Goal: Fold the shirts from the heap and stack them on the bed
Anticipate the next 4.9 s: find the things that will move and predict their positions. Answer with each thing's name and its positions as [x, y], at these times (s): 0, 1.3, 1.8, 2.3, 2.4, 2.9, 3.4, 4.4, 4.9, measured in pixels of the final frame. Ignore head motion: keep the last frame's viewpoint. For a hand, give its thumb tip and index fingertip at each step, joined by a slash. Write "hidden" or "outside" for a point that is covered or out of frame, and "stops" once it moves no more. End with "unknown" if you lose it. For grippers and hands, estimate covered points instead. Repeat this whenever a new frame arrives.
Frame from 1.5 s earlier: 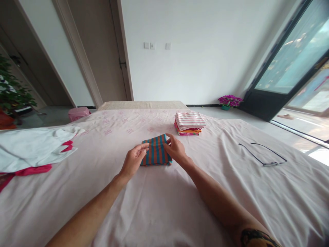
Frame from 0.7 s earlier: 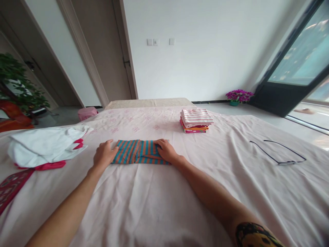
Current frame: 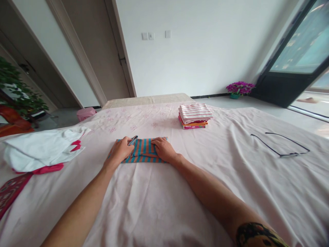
teal and orange striped shirt: [142, 151] [136, 151] [137, 147] [150, 144] [151, 144] [158, 150] [156, 148] [154, 150] [150, 149]
left hand: [132, 146]/[133, 141] [120, 147]/[117, 143] [128, 138]/[127, 136] [149, 136]/[148, 132] [151, 137]/[150, 133] [155, 143]/[154, 133] [140, 158]/[152, 147] [148, 144]/[145, 135] [140, 145]/[137, 137]
right hand: [156, 146]/[151, 144] [150, 150]/[143, 147] [146, 156]/[143, 158] [148, 159]/[144, 160] [150, 158]/[146, 160] [156, 142]/[156, 143] [161, 147]/[159, 142] [164, 165]/[157, 147] [174, 152]/[162, 147]

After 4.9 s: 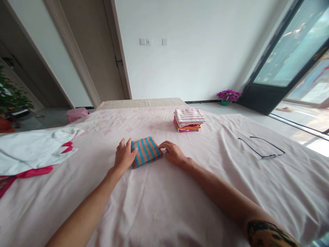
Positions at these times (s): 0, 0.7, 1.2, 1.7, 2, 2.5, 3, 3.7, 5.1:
teal and orange striped shirt: [147, 151] [148, 147] [147, 147] [147, 148] [146, 149] [143, 148] [143, 148] [141, 152] [157, 92]
left hand: [136, 147]/[133, 138] [151, 156]/[153, 145] [151, 157]/[148, 143] [151, 156]/[148, 143] [152, 156]/[147, 142] [151, 155]/[146, 142] [152, 156]/[147, 143] [131, 145]/[129, 140] [131, 147]/[127, 139]
right hand: [169, 153]/[158, 149] [167, 155]/[160, 152] [156, 157]/[152, 147] [159, 149]/[155, 147] [154, 140]/[153, 143] [150, 138]/[153, 141] [151, 136]/[151, 132] [152, 138]/[155, 142] [174, 107]/[175, 110]

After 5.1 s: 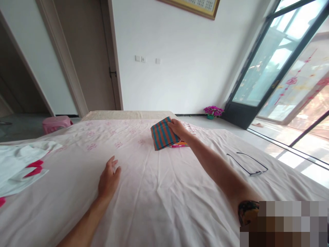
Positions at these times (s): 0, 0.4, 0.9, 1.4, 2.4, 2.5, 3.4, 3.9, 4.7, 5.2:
teal and orange striped shirt: [164, 134] [180, 123] [181, 126] [181, 126] [175, 128] [180, 128] stops
white shirt: [18, 163] [18, 163] [18, 163] [18, 163] [18, 163] [18, 163] hidden hidden [121, 160] [121, 161]
left hand: [119, 166]/[114, 157] [120, 165]/[116, 156] [121, 163]/[116, 155] [121, 163]/[117, 155] [120, 165]/[123, 158] [119, 165]/[123, 158] unknown
right hand: [168, 123]/[168, 126] [183, 116]/[181, 118] [184, 120]/[183, 122] [186, 119]/[188, 119] [176, 127]/[174, 126] [176, 123]/[174, 121] [151, 162]/[148, 155] [151, 162]/[148, 155] [151, 162]/[148, 156] [148, 161]/[145, 159]

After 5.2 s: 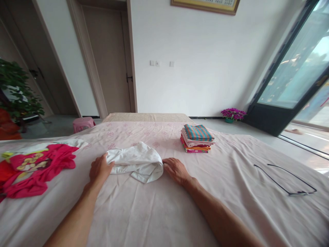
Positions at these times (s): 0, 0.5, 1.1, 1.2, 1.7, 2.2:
left hand: [113, 161]/[107, 154] [111, 155]/[112, 152] [102, 157]/[102, 151] [103, 158]/[104, 152] [115, 154]/[113, 153] [118, 160]/[119, 157]

